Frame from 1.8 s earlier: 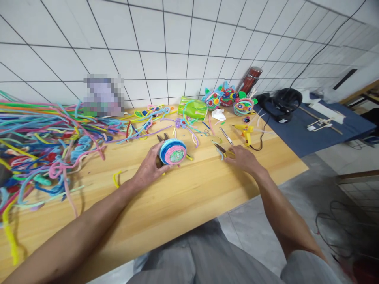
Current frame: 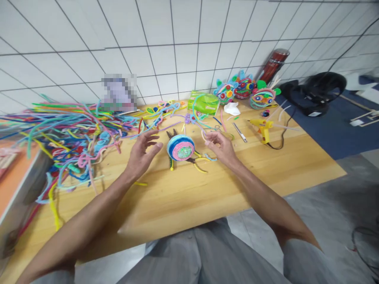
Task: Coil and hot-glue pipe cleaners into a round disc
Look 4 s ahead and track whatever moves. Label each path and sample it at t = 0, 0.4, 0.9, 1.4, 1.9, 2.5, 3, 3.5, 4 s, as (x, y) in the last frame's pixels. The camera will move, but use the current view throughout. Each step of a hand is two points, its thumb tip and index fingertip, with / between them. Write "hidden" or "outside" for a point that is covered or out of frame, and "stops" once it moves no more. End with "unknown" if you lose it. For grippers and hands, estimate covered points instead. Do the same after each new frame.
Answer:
left hand: (162, 144)/(158, 132) (181, 160)/(174, 138) (179, 159)/(173, 137) (178, 159)/(171, 136) (174, 158)/(169, 137) (171, 153)/(170, 140) (172, 150)/(173, 141) (170, 149)/(173, 141) (174, 155)/(169, 136)
right hand: (204, 142)/(204, 137) (189, 159)/(189, 141) (188, 159)/(188, 141) (191, 155)/(193, 138) (215, 134)/(214, 130) (215, 130)/(215, 139) (212, 134)/(214, 142) (214, 135)/(215, 141) (205, 121)/(209, 127)

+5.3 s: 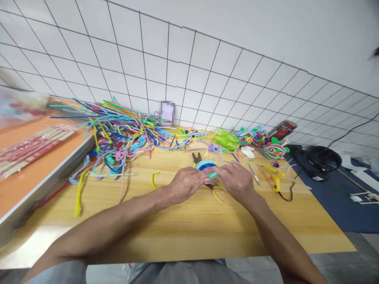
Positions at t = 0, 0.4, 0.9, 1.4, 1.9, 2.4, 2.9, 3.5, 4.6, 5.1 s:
teal pipe cleaner: (214, 174) (219, 170) (233, 154) (235, 152) (221, 155) (216, 151) stops
yellow pipe cleaner: hidden hidden hidden (186, 126) (188, 120) (191, 121) (197, 123) (195, 131) hidden hidden
multicolored pipe cleaner eye piece: hidden hidden hidden (190, 132) (190, 132) (190, 132) (190, 132) (190, 132) (195, 124) (199, 124)
left hand: (208, 179)/(210, 180) (202, 166)/(204, 168) (190, 136)/(188, 135) (180, 129)/(180, 130) (184, 114)/(181, 118) (189, 118)/(185, 120) (192, 120)/(190, 124) (180, 137)/(182, 137) (192, 121)/(189, 123) (196, 121)/(192, 124)
right hand: (219, 170)/(213, 168) (233, 161)/(225, 158) (244, 145)/(237, 138) (246, 142)/(240, 135) (229, 151)/(225, 147) (226, 150)/(222, 146) (223, 150)/(220, 146) stops

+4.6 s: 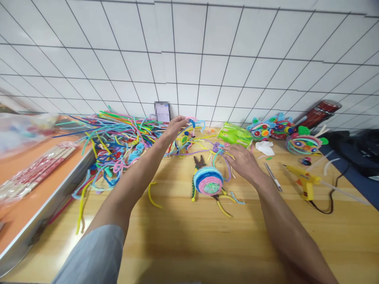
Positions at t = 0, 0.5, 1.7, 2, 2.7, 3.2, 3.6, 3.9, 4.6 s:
looped pink pipe cleaner: (119, 166) (119, 166) (119, 166) (119, 166) hidden hidden hidden hidden (120, 174)
left hand: (189, 120)/(187, 123) (194, 119)/(190, 124) (177, 159)/(180, 156) (159, 171)/(161, 167) (127, 151)/(131, 153) (133, 158)/(131, 156) (138, 155)/(136, 148) (136, 161)/(133, 156) (120, 171)/(119, 170)
right hand: (226, 154)/(221, 149) (226, 152)/(222, 147) (240, 145)/(235, 141) (251, 149)/(246, 145) (244, 170)/(244, 167) (243, 173)/(244, 171) (243, 172)/(244, 172) (243, 173)/(244, 171) (242, 175)/(244, 172)

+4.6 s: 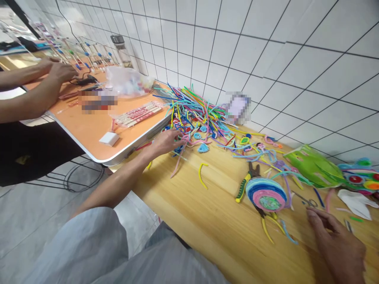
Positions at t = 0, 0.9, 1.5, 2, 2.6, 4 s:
looped pink pipe cleaner: (183, 143) (174, 120) (177, 126) (177, 126) hidden hidden
left hand: (185, 141)/(182, 139) (175, 124)/(170, 124) (193, 143)/(186, 148) (183, 139)/(184, 140) (168, 150)/(172, 149) (175, 141)/(180, 138)
right hand: (309, 214)/(308, 212) (310, 214)/(311, 213) (310, 215)/(309, 212) (311, 216)/(308, 211) (310, 216)/(309, 212) (278, 229)/(274, 218)

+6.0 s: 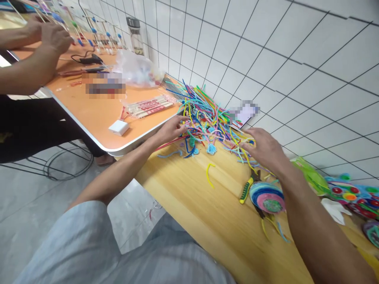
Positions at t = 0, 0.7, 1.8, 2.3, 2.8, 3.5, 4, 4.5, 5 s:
green pipe cleaner coil: (191, 142) (186, 120) (193, 147) stops
left hand: (187, 128)/(190, 121) (186, 121)/(185, 127) (184, 136)/(184, 139) (187, 132)/(187, 135) (186, 135)/(188, 131) (189, 145)/(198, 145) (183, 131)/(191, 126) (191, 145)/(195, 139) (195, 126)/(195, 123)
right hand: (239, 141)/(241, 132) (206, 132)/(204, 129) (219, 116)/(216, 118) (203, 126)/(197, 125) (200, 127)/(196, 128) (206, 149)/(201, 154) (214, 130)/(207, 131) (266, 152)/(259, 145) (326, 221)/(316, 215)

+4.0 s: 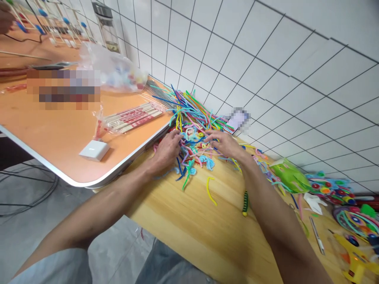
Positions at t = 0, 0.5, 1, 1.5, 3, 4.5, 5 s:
pale green pipe cleaner: hidden hidden hidden hidden (331, 137) outside outside
left hand: (176, 143)/(184, 136) (187, 158)/(190, 150) (192, 140)/(190, 135) (232, 165)/(232, 164) (305, 138)/(280, 137) outside (304, 279)/(277, 281)
right hand: (211, 142)/(204, 143) (273, 170)/(262, 161) (318, 223)/(308, 216) (288, 212)/(280, 206) (308, 217)/(297, 211) outside (304, 269)/(288, 270)

